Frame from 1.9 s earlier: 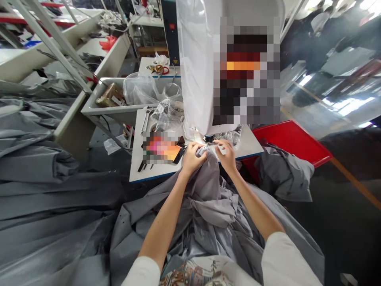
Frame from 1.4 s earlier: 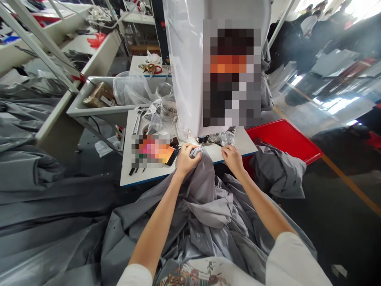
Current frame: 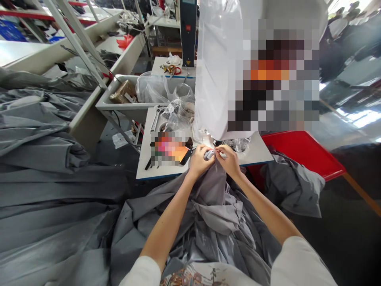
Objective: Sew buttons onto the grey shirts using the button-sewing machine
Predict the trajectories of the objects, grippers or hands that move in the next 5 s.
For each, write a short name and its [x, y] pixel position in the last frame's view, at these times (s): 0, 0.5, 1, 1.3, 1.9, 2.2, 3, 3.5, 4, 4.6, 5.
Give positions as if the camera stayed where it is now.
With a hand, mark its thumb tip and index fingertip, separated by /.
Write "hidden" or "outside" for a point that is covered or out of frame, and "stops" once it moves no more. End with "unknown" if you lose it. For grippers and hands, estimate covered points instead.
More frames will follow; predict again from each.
right hand: [216, 152]/[213, 151] [215, 152]/[213, 152] [211, 152]/[210, 152] [214, 149]/[213, 151] [214, 149]/[213, 151] [214, 149]/[214, 150] [234, 138]/[232, 137] [229, 138]/[227, 138] unknown

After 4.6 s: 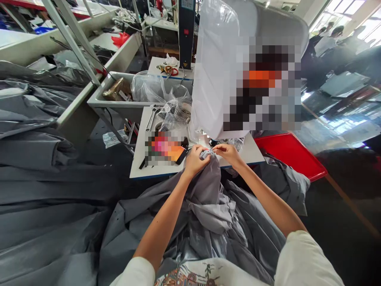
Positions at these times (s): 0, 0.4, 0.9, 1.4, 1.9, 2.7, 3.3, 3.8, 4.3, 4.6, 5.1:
grey shirt: [208, 214] [207, 215] [206, 214] [207, 214] [208, 216] [204, 223] [202, 220] [202, 220] [209, 217] [212, 211] [208, 223]
left hand: [209, 156]/[208, 151] [208, 156]/[207, 151] [208, 156]/[207, 151] [207, 156]/[207, 150] [208, 156]/[207, 151] [209, 156]/[207, 151] [209, 157]/[208, 152] [209, 157]/[207, 152] [205, 155]/[202, 153] [205, 147]/[202, 152] [190, 171]/[186, 175]
right hand: [214, 150]/[213, 149] [212, 151]/[210, 151] [210, 155]/[206, 152] [213, 159]/[206, 154] [217, 153]/[212, 150] [214, 153]/[211, 153] [213, 153]/[211, 153] [213, 153]/[211, 153] [216, 161]/[216, 165] [224, 151]/[219, 155] [216, 176]/[210, 173]

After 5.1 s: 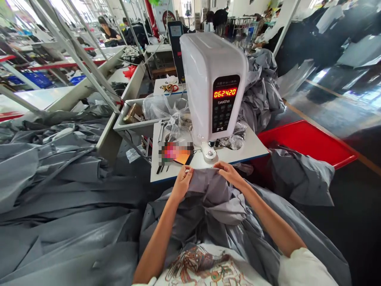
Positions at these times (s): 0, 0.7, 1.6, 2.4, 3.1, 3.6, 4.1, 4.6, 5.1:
grey shirt: [214, 211] [194, 218] [218, 222] [199, 222] [195, 220] [213, 221] [219, 221] [226, 217] [223, 214]
smartphone with lit screen: [177, 153] [174, 156] [177, 158] [176, 152] [177, 139] stops
left hand: [194, 169]/[192, 174] [169, 188]/[174, 188] [205, 196]/[202, 188] [190, 210]/[190, 215] [184, 190]/[186, 194] [197, 180]/[195, 185] [214, 192]/[210, 195] [214, 186]/[208, 196] [215, 193]/[206, 203]
right hand: [218, 172]/[213, 170] [182, 168]/[181, 159] [212, 181]/[210, 189] [181, 161]/[184, 154] [180, 170]/[181, 162] [204, 195]/[204, 192] [218, 185]/[217, 186] [235, 194]/[228, 192] [237, 123]/[233, 122]

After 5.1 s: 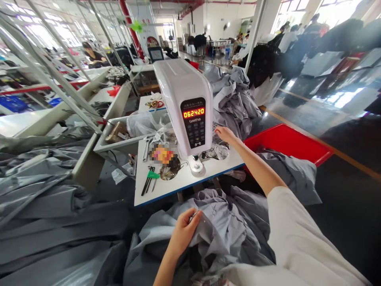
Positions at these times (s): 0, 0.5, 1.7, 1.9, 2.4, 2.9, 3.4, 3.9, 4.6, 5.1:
grey shirt: [211, 233] [203, 236] [204, 235] [204, 236] [206, 236] [209, 232] [208, 222] [208, 214] [209, 216] [208, 218]
left hand: [201, 210]/[193, 223] [199, 215]/[192, 227] [198, 211]/[191, 224] [198, 209]/[191, 222] [196, 189]/[189, 201] [194, 177]/[187, 188] [193, 169]/[188, 178] [192, 163]/[191, 172] [192, 166]/[197, 164] [198, 167]/[197, 165]
right hand: [219, 134]/[216, 133] [219, 141]/[217, 140] [198, 166]/[194, 166] [200, 169]/[193, 166] [202, 172]/[197, 168] [199, 192]/[198, 191] [199, 172]/[200, 173] [199, 161]/[200, 164] [202, 163]/[202, 165] [216, 159]/[214, 159]

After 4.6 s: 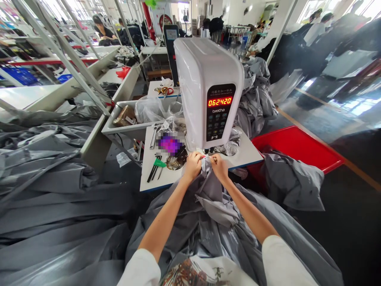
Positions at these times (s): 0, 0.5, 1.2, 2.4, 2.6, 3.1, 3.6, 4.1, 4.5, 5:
right hand: [210, 157]/[210, 159] [226, 155]/[224, 155] [230, 150]/[229, 152] [232, 148]/[232, 148] [231, 150]/[231, 150] [232, 149]/[232, 149] [232, 149]/[232, 150] [232, 149]/[232, 150] [226, 152]/[223, 153] [209, 157]/[206, 158]

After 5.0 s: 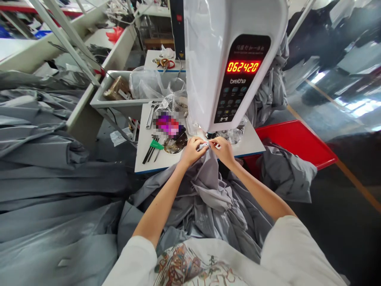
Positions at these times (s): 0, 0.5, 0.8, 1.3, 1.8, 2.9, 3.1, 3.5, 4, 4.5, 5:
right hand: [211, 143]/[207, 143] [209, 145]/[203, 143] [210, 149]/[204, 146] [207, 144]/[206, 144] [205, 145]/[203, 146] [207, 143]/[207, 144] [207, 145]/[206, 144] [222, 130]/[220, 130] [222, 129]/[221, 129] [222, 130]/[220, 131] [223, 132]/[223, 131]

